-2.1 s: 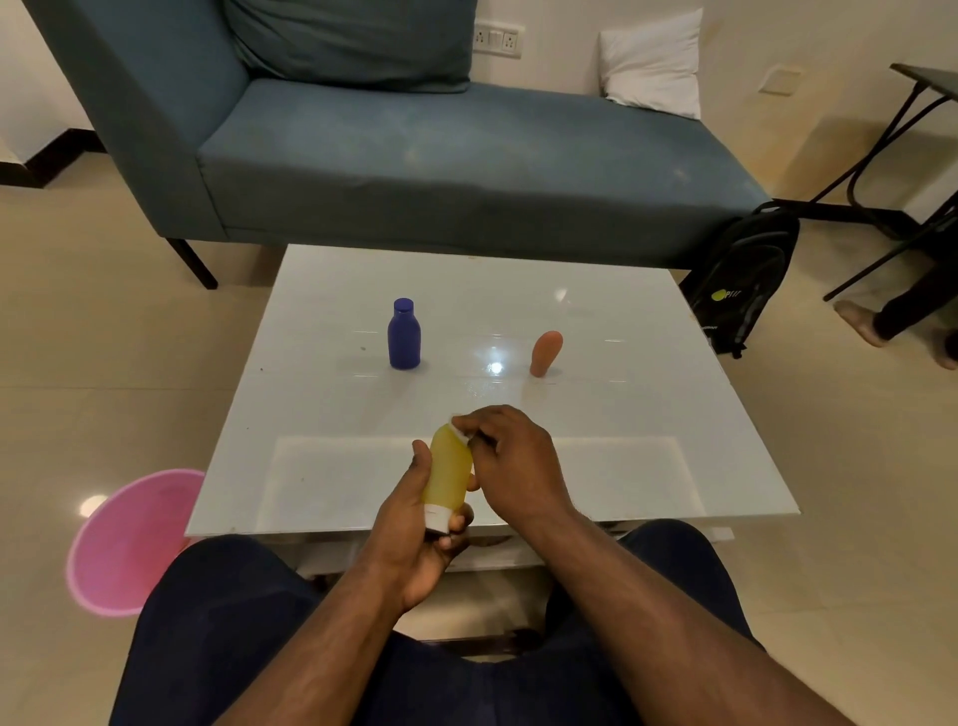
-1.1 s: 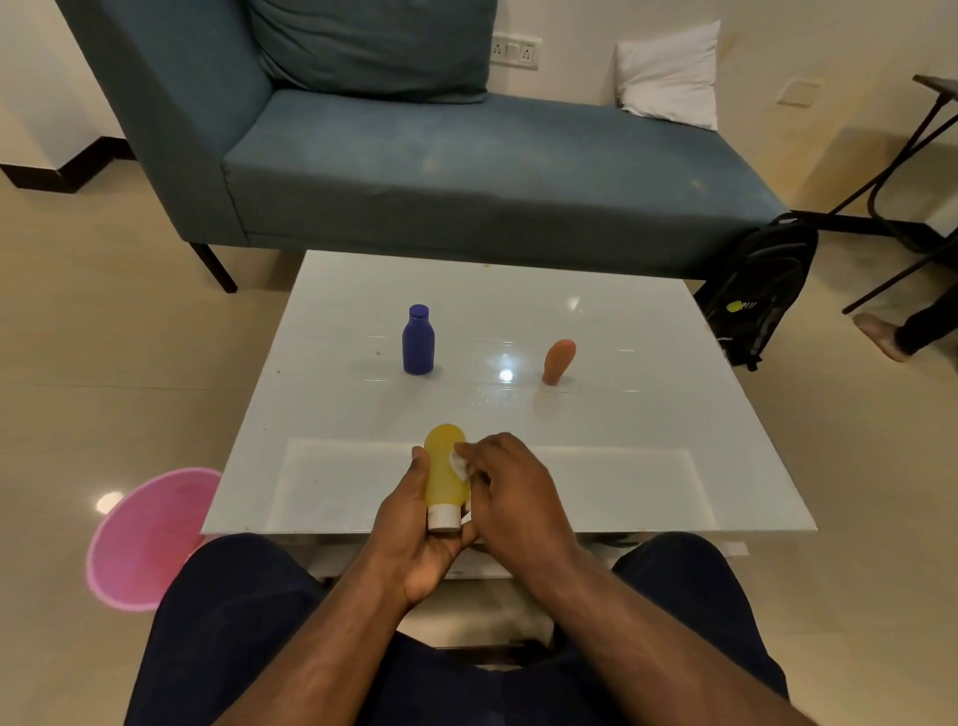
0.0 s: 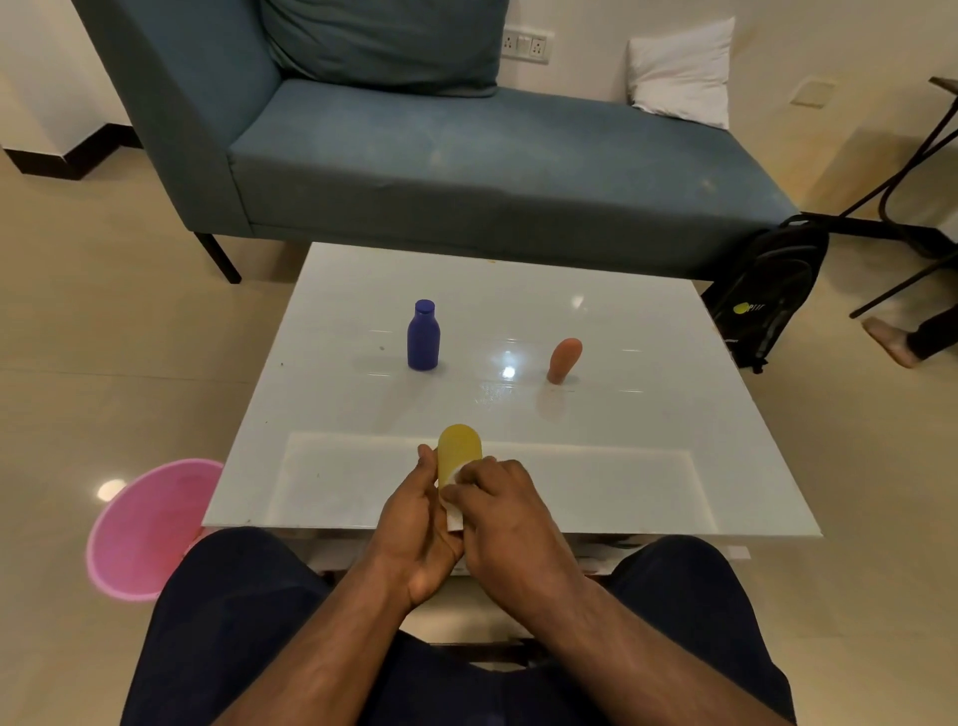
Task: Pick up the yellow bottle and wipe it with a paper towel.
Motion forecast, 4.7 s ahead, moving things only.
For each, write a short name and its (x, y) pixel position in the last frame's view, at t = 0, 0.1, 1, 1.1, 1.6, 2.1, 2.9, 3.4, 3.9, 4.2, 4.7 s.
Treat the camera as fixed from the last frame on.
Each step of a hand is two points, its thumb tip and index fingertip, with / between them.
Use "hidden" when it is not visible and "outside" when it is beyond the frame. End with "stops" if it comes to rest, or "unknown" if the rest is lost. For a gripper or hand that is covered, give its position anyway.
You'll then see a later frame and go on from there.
yellow squeeze bottle with white cap: (455, 461) (460, 470) (475, 488) (468, 491) (469, 483) (443, 482) (452, 489) (446, 487) (455, 493) (448, 497) (451, 505)
folded white paper towel: (455, 477) (463, 476) (477, 436) (465, 449) (488, 444) (442, 468) (467, 452) (463, 456) (465, 460) (450, 477) (451, 469)
left hand: (428, 452)/(482, 468) (443, 454)/(488, 465) (457, 465)/(486, 459) (454, 464)/(487, 459) (446, 459)/(465, 443) (432, 442)/(479, 456) (438, 446)/(476, 461) (433, 448)/(469, 459) (439, 449)/(480, 455) (425, 447)/(474, 446) (413, 447)/(481, 456)
right hand: (455, 522)/(441, 493) (471, 498)/(459, 475) (491, 437)/(475, 420) (472, 464)/(462, 440) (496, 437)/(482, 425) (457, 483)/(439, 467) (483, 458)/(466, 441) (484, 462)/(465, 445) (473, 464)/(460, 450) (459, 491)/(442, 468) (462, 489)/(447, 462)

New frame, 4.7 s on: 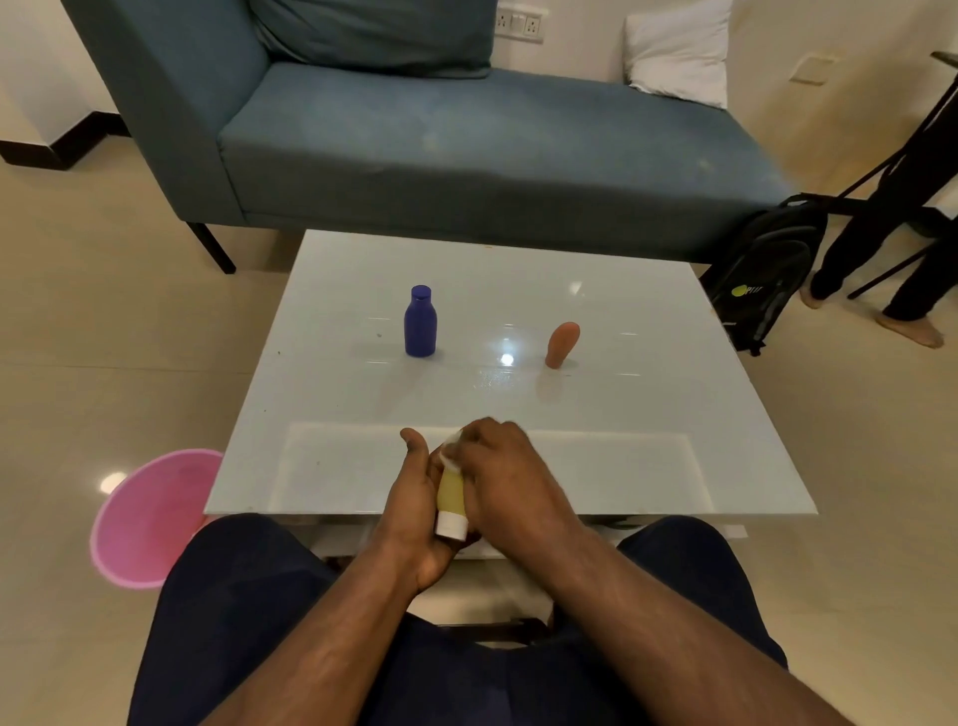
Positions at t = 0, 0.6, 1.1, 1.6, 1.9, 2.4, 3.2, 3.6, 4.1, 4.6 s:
yellow squeeze bottle with white cap: (451, 488) (449, 480) (442, 470) (436, 466) (444, 467) (451, 466) (440, 459) (433, 477) (444, 484) (451, 481)
folded white paper towel: (449, 452) (450, 450) (447, 473) (448, 472) (458, 446) (461, 432) (433, 467) (427, 468) (449, 455) (462, 443)
left hand: (411, 431)/(479, 439) (415, 432)/(468, 427) (429, 436)/(463, 428) (420, 431)/(462, 431) (430, 430)/(471, 434) (433, 431)/(471, 433) (424, 432)/(470, 427) (410, 430)/(464, 428) (440, 434)/(475, 438) (438, 437)/(480, 453)
right hand: (461, 471)/(446, 445) (452, 473)/(440, 450) (456, 489)/(440, 468) (465, 479)/(442, 467) (476, 450)/(457, 440) (475, 438)/(456, 427) (449, 483)/(432, 463) (449, 499)/(429, 478) (464, 479)/(446, 456) (470, 462)/(454, 437)

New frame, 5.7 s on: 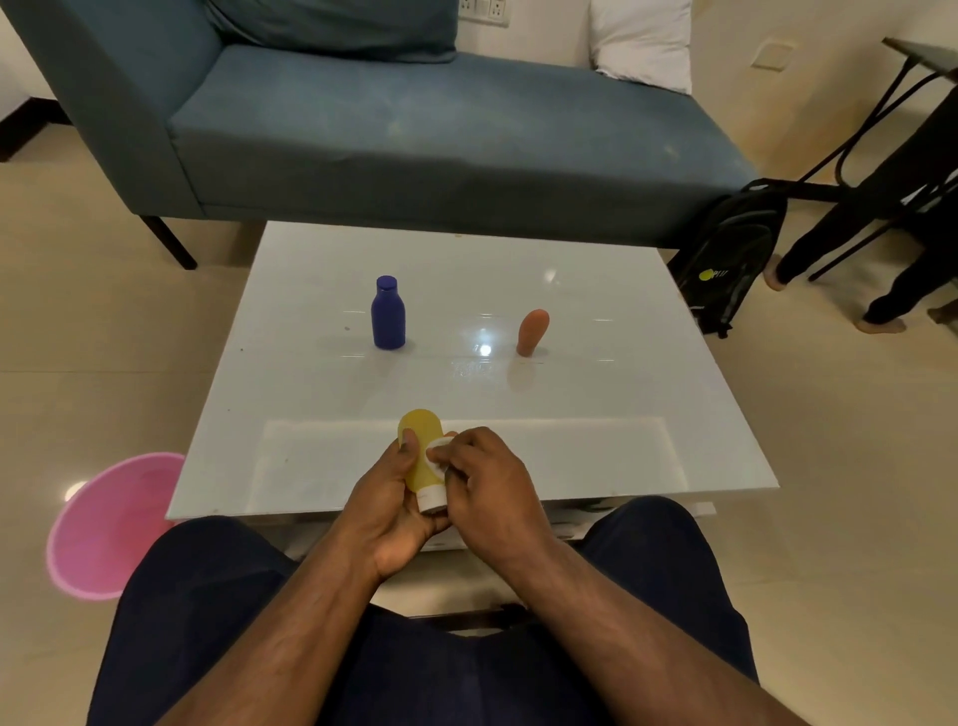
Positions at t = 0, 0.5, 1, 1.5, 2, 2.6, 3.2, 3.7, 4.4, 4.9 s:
yellow squeeze bottle with white cap: (424, 457) (409, 444) (409, 442) (416, 435) (416, 430) (420, 429) (447, 460) (448, 463) (444, 451) (415, 452)
folded white paper towel: (437, 454) (424, 470) (424, 472) (432, 459) (417, 463) (421, 464) (452, 413) (454, 416) (457, 412) (427, 462)
left hand: (411, 432)/(447, 440) (395, 428)/(433, 427) (395, 429)/(420, 419) (396, 424)/(425, 420) (407, 430)/(428, 422) (410, 431)/(430, 420) (434, 436)/(457, 421) (436, 439)/(457, 422) (428, 434)/(452, 428) (391, 427)/(415, 409)
right hand: (449, 462)/(433, 447) (441, 483)/(418, 467) (445, 486)/(423, 470) (446, 470)/(429, 460) (427, 485)/(416, 470) (427, 483)/(418, 466) (463, 404)/(450, 393) (457, 416)/(443, 402) (471, 407)/(454, 391) (434, 458)/(425, 445)

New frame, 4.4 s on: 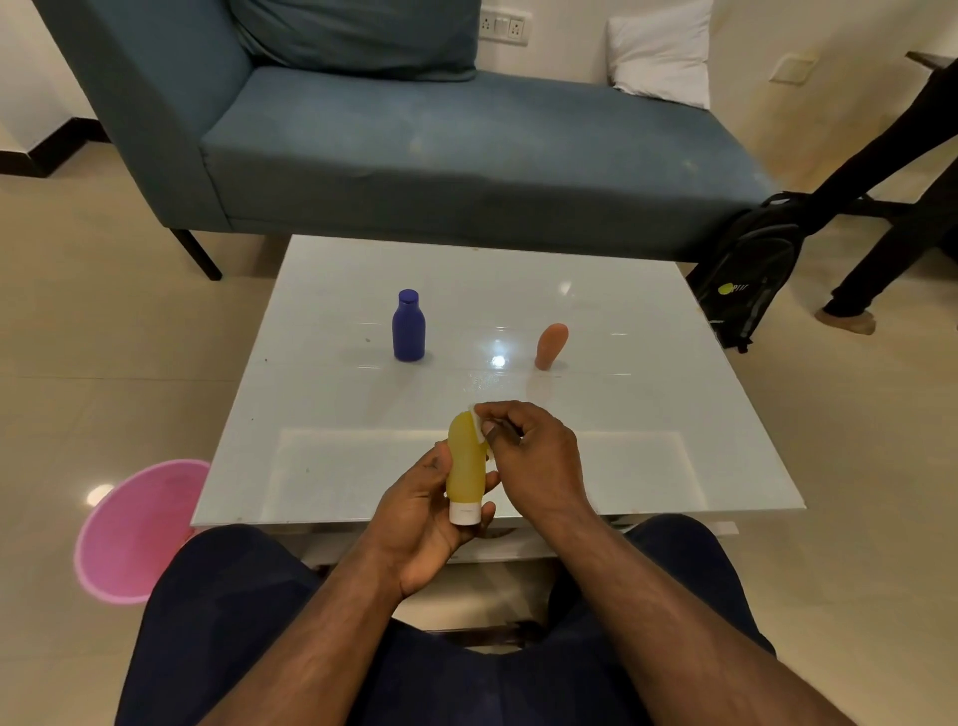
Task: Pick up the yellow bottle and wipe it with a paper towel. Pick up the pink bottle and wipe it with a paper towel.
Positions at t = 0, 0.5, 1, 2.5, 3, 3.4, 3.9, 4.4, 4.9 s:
yellow squeeze bottle with white cap: (465, 466) (436, 466) (429, 446) (453, 409) (492, 420) (486, 385) (478, 338) stops
folded white paper towel: (479, 427) (449, 476) (426, 458) (467, 443) (510, 403) (530, 389) stops
left hand: (450, 448)/(473, 442) (413, 440)/(436, 422) (409, 430)/(464, 441) (439, 394)/(474, 402) (489, 411)/(493, 405) (483, 383)/(471, 375) (474, 344)/(470, 328) (475, 340)/(476, 324) (475, 359)/(456, 339)
right hand: (493, 422)/(477, 406) (456, 473)/(448, 460) (434, 481)/(419, 464) (486, 459)/(466, 439) (521, 412)/(507, 399) (536, 382)/(528, 370) (534, 384)/(528, 373) stops

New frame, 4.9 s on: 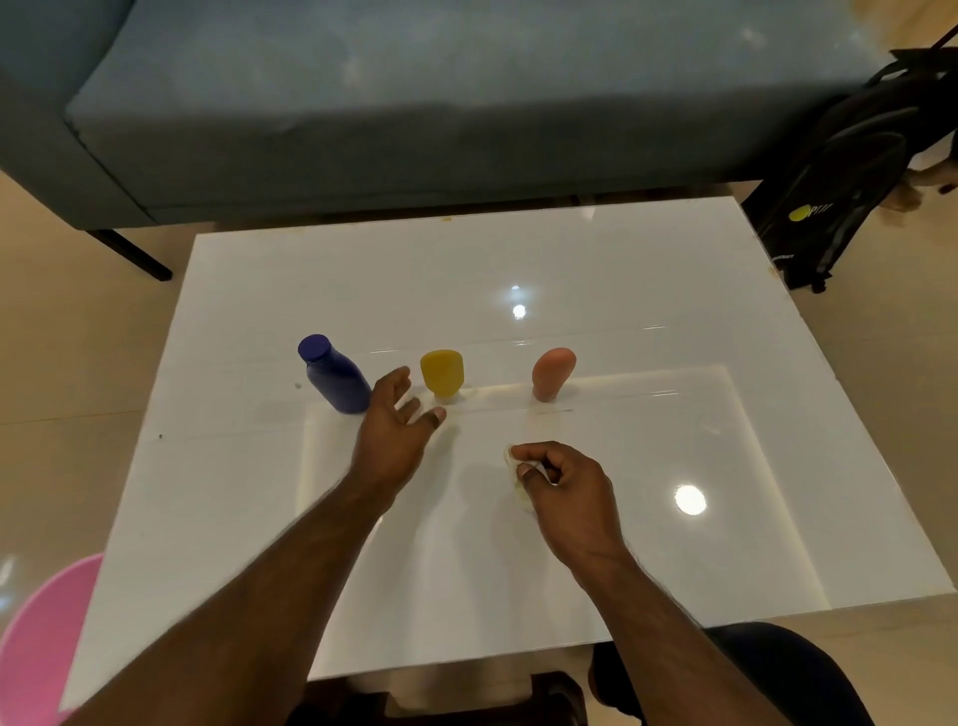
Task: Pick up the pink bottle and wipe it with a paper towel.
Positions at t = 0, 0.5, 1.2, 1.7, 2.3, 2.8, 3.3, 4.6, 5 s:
pink squeeze bottle: (552, 373) (552, 373) (545, 376) (481, 503) outside outside outside outside outside
folded white paper towel: (518, 473) (561, 451) (588, 439) (526, 524) outside (406, 697) (388, 722) outside (371, 723)
left hand: (438, 415)/(411, 383) (533, 421)/(510, 384) (557, 401)/(536, 386) (487, 529)/(467, 485) outside/(414, 695) outside outside outside/(439, 710) outside/(442, 721)
right hand: (525, 462)/(515, 447) (567, 446)/(562, 431) (596, 436)/(593, 416) (531, 503)/(524, 481) (487, 708)/(457, 677) outside/(397, 669) outside/(375, 706) outside outside/(369, 689)

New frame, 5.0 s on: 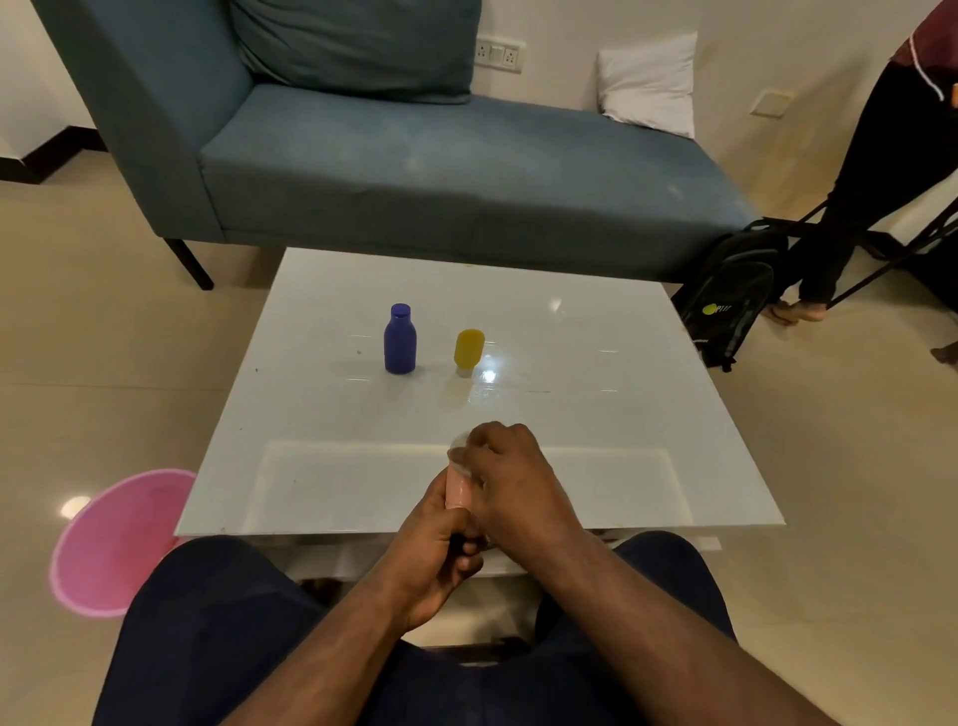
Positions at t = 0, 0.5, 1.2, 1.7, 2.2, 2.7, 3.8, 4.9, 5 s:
pink squeeze bottle: (458, 488) (473, 483) (466, 483) (459, 483) (454, 474) (447, 464) (460, 478) (450, 477) (451, 457)
folded white paper towel: (458, 454) (485, 439) (476, 445) (454, 459) (460, 458) (446, 481) (473, 438) (457, 456) (438, 482)
left hand: (477, 529)/(489, 469) (477, 535)/(485, 465) (474, 527)/(482, 464) (462, 483)/(489, 480) (420, 452)/(485, 465) (418, 451)/(486, 469) (446, 467)/(480, 494) (417, 454)/(482, 477) (416, 452)/(478, 472)
right hand: (467, 473)/(458, 439) (489, 452)/(478, 416) (477, 464)/(464, 430) (464, 490)/(448, 462) (464, 484)/(448, 458) (453, 516)/(433, 487) (478, 452)/(464, 422) (458, 484)/(448, 450) (443, 508)/(428, 480)

